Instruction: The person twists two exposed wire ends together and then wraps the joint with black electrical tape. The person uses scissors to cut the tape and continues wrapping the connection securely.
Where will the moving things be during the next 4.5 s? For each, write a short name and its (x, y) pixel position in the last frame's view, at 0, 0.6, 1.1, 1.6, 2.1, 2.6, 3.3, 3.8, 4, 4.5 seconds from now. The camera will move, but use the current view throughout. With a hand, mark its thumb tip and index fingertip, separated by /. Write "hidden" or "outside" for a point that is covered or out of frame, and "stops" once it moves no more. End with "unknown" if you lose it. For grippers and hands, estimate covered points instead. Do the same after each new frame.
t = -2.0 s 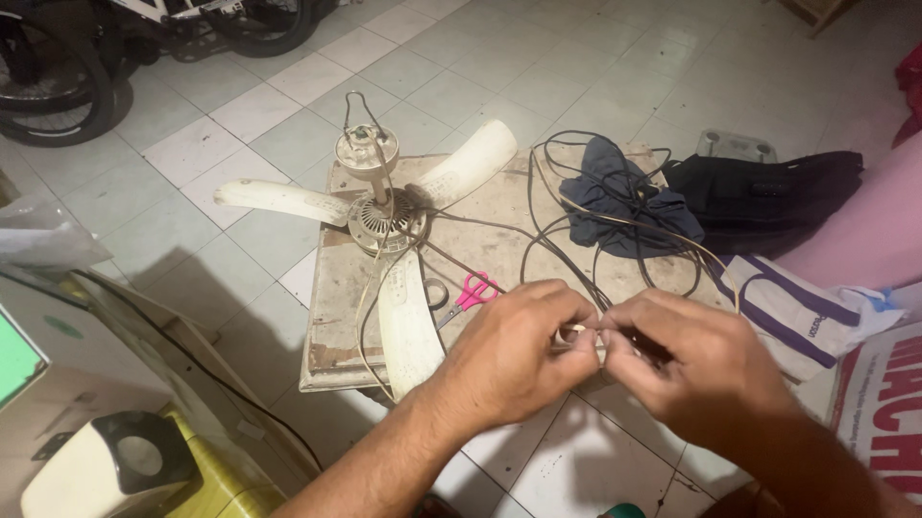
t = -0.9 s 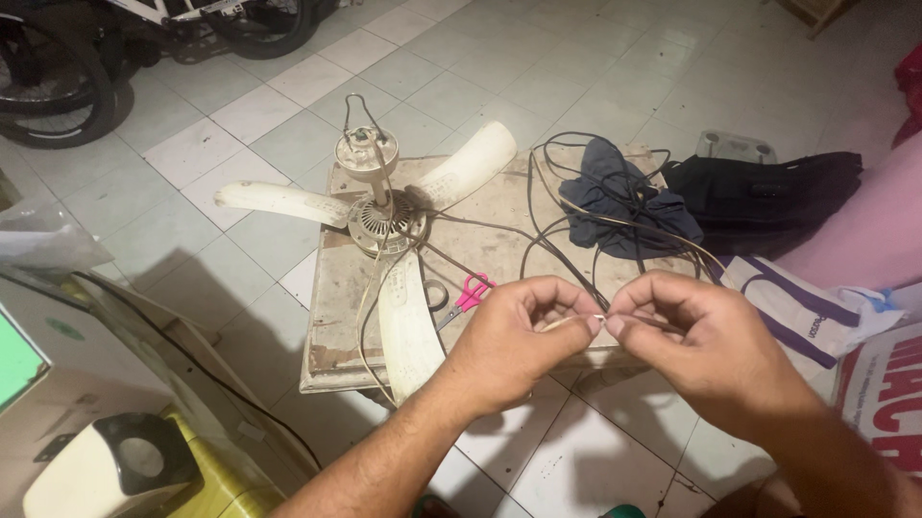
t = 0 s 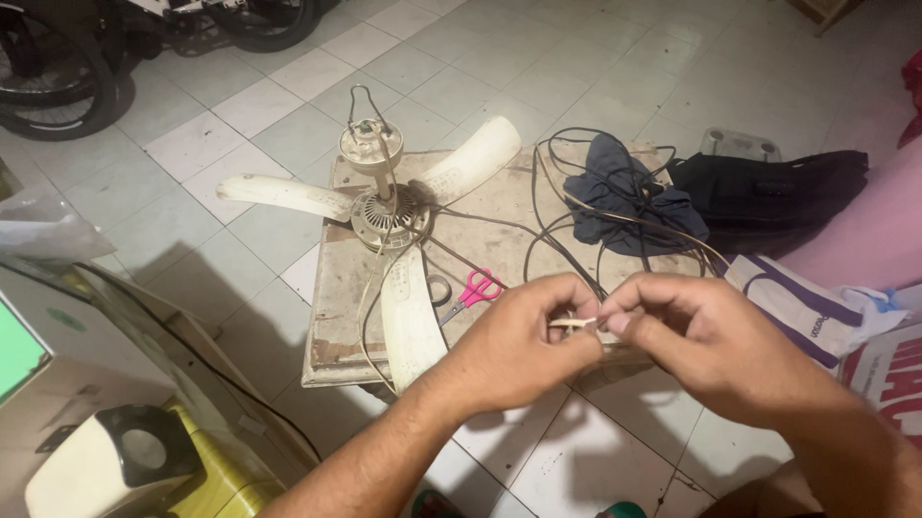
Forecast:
cream fan wire: (569, 322) (568, 322) (562, 325) (562, 327) (567, 330) (585, 332) (568, 346) (570, 367) (559, 364) (561, 357)
dark power cord: (644, 318) (648, 314) (649, 314) (638, 332) (628, 336) (635, 342) (658, 345) (659, 336) (658, 344) (636, 335)
left hand: (600, 344)/(590, 330) (595, 338)/(591, 333) (603, 322)/(604, 330) (600, 329)/(593, 337) (596, 328)/(590, 343) (589, 316)/(586, 335) (597, 349)/(588, 357) (589, 329)/(599, 353) (583, 332)/(590, 352) (578, 312)/(593, 324)
right hand: (613, 324)/(592, 335) (610, 323)/(587, 326) (611, 334)/(625, 350) (611, 347)/(606, 313) (610, 347)/(613, 326) (607, 354)/(603, 329) (620, 356)/(608, 345) (627, 349)/(608, 348) (615, 351)/(604, 315) (605, 352)/(605, 324)

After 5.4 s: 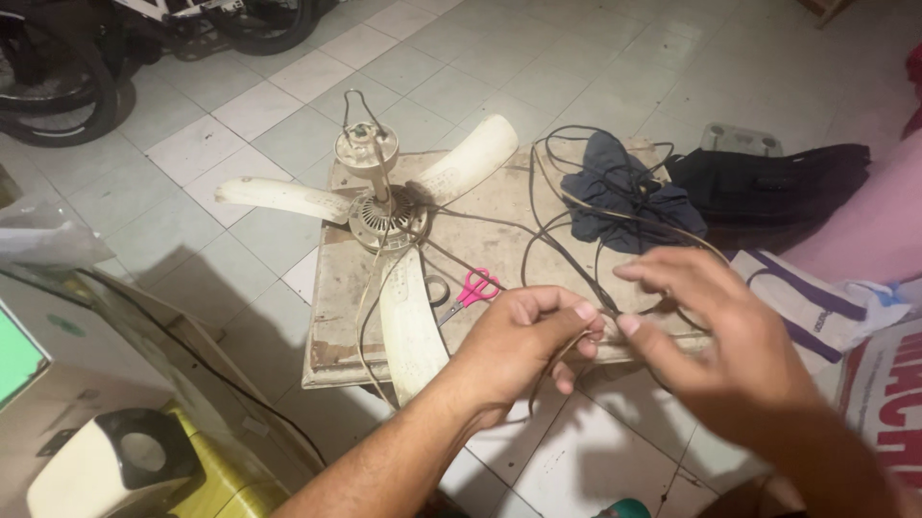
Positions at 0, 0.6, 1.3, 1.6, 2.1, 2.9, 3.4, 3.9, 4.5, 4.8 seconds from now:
cream fan wire: (563, 353) (569, 333) (583, 351) (584, 343) (587, 339) (568, 321) (563, 328) (560, 315) (510, 266) (500, 279)
dark power cord: (619, 319) (654, 326) (670, 333) (671, 332) (671, 331) (665, 319) (661, 320) (662, 313) (582, 291) (568, 322)
left hand: (591, 311)/(600, 329) (596, 331)/(593, 335) (606, 350)/(595, 352) (608, 367)/(606, 346) (610, 354)/(600, 337) (591, 338)/(597, 296) (587, 352)/(589, 345) (573, 332)/(571, 298) (515, 301)/(530, 281) (515, 305)/(521, 293)
right hand: (636, 323)/(631, 277) (636, 328)/(628, 321) (638, 342)/(626, 339) (641, 339)/(631, 341) (645, 339)/(636, 344) (637, 325)/(625, 323) (626, 323)/(616, 320) (631, 319)/(617, 314) (591, 332)/(560, 318) (581, 363)/(556, 355)

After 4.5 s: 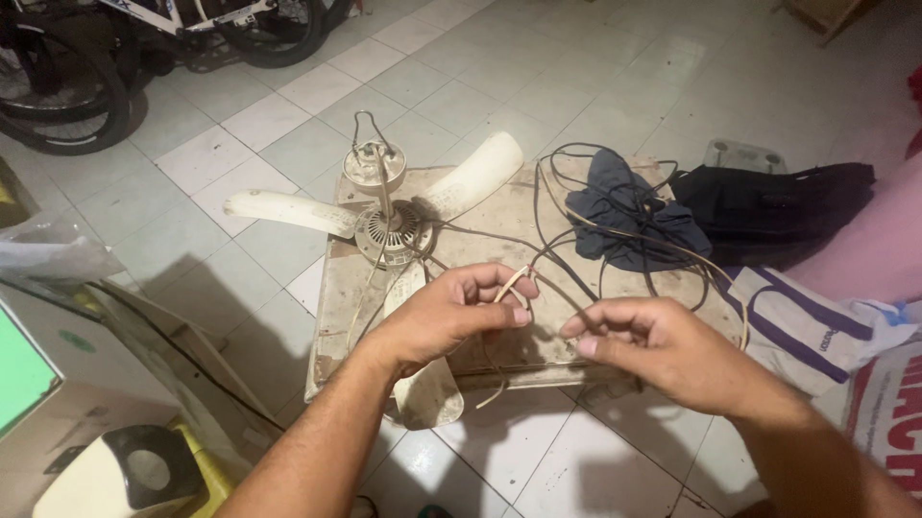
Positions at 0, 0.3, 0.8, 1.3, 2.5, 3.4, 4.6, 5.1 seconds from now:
black electrical tape roll: (437, 308) (437, 308) (437, 308) (461, 300) (459, 235) (487, 228) (527, 258) (543, 267)
cream fan wire: (509, 283) (499, 295) (487, 278) (487, 278) (527, 283) (479, 332) (361, 287) (361, 287)
dark power cord: (581, 308) (568, 336) (564, 264) (589, 253) (563, 296) (506, 336) (582, 411) (582, 411)
left hand: (514, 318)/(529, 298) (514, 322)/(520, 309) (435, 267)/(450, 252) (452, 298)/(445, 294) (428, 219)/(436, 229) (464, 239)/(472, 224) (507, 275)/(516, 246) (518, 281)/(527, 253)
right hand: (589, 349)/(559, 335) (579, 380)/(555, 372) (574, 296)/(556, 292) (600, 299)/(581, 295) (545, 332)/(537, 330) (492, 374)/(509, 362) (539, 290)/(531, 254) (567, 271)/(547, 265)

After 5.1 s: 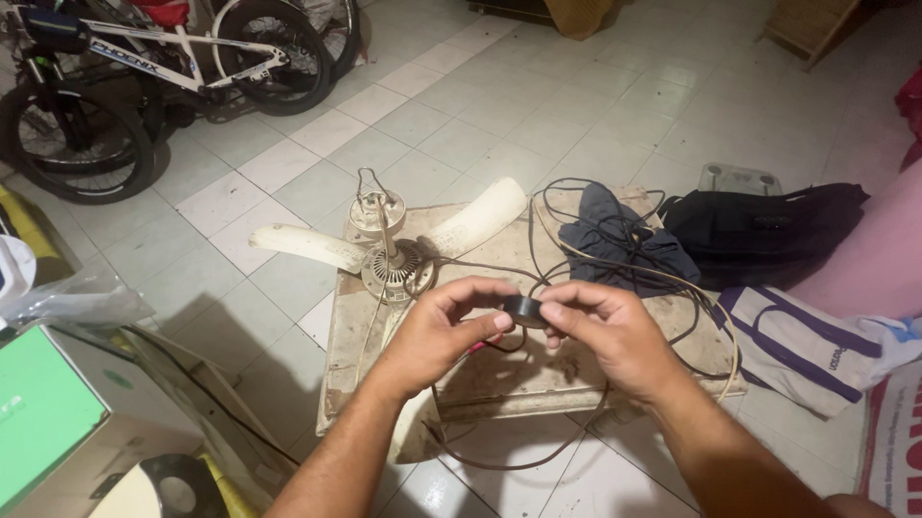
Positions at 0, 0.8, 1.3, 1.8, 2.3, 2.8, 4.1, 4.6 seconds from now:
black electrical tape roll: (524, 311) (523, 313) (527, 313) (527, 313) (526, 314) (519, 310) (526, 325) (536, 331)
left hand: (505, 322)/(514, 296) (513, 326)/(523, 300) (516, 332)/(523, 291) (520, 321)/(530, 292) (510, 309)/(523, 297) (518, 320)/(513, 304) (526, 334)/(520, 326) (528, 341)/(537, 343)
right hand: (549, 312)/(532, 306) (542, 326)/(531, 316) (553, 326)/(536, 307) (554, 321)/(533, 307) (557, 317)/(536, 305) (555, 310)/(552, 282) (558, 327)/(551, 323) (577, 310)/(566, 321)

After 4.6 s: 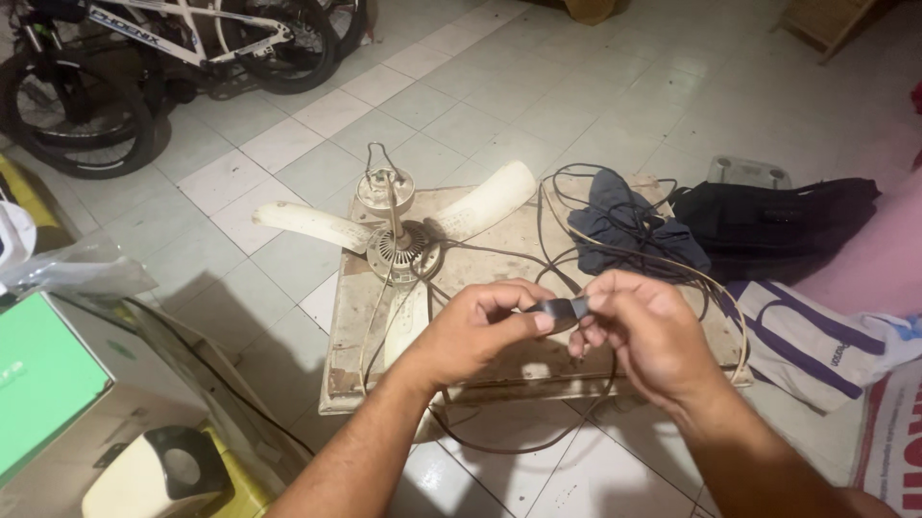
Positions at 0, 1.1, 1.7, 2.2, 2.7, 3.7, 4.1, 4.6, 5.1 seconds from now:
pink-handled scissors: hidden (496, 334) (483, 328) (496, 310) (599, 287) (569, 296) (582, 297) (578, 319) hidden
black electrical tape roll: (552, 315) (529, 339) (479, 291) (472, 275) (480, 282) (498, 301) (497, 302) (508, 314) (513, 327)
short strip of black tape: hidden hidden hidden hidden hidden hidden (509, 264) (533, 276) (538, 285)
left hand: (545, 324)/(553, 327) (520, 350)/(561, 321) (470, 302)/(502, 266) (464, 285)/(494, 242) (477, 292)/(506, 243) (493, 309)/(526, 259) (491, 310)/(522, 254) (498, 325)/(529, 299) (502, 334)/(536, 300)
right hand: (595, 296)/(583, 306) (584, 270)/(580, 283) (514, 317)/(499, 315) (522, 310)/(517, 314) (624, 300)/(616, 307) (607, 312)/(603, 318) (604, 310)/(605, 319) (595, 327)/(596, 329) (548, 291)/(540, 273)

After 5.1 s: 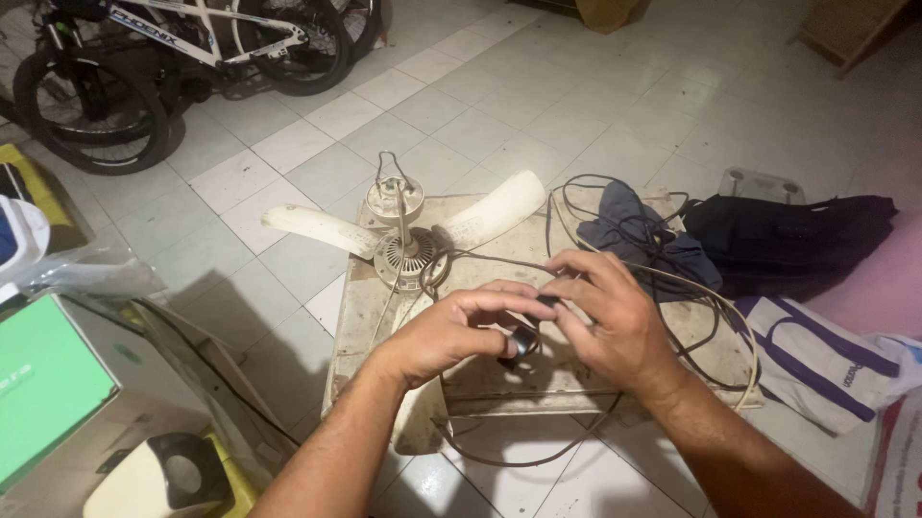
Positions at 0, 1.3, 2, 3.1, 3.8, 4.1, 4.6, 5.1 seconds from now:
cream fan wire: (382, 317) (382, 317) (569, 309) (593, 321) (598, 335) (605, 331) (591, 314) (601, 325)
dark power cord: (576, 440) (585, 473) (651, 339) (690, 332) (694, 333) stops
short strip of black tape: (547, 301) (507, 426) (650, 299) (722, 296) (736, 290) (732, 290) (735, 287) (737, 283)
left hand: (509, 349)/(545, 316) (521, 355)/(539, 362) (563, 303)/(593, 304) (619, 335)/(630, 320) (627, 351)/(625, 348) (631, 346)/(626, 341) (626, 321)/(625, 322) (626, 343)/(627, 340)
right hand: (557, 307)/(550, 289) (521, 442)/(519, 438) (659, 324)/(647, 342) (729, 321)/(713, 323) (736, 313)/(720, 315) (732, 316)/(719, 318) (735, 312)/(722, 315) (737, 310)/(725, 311)

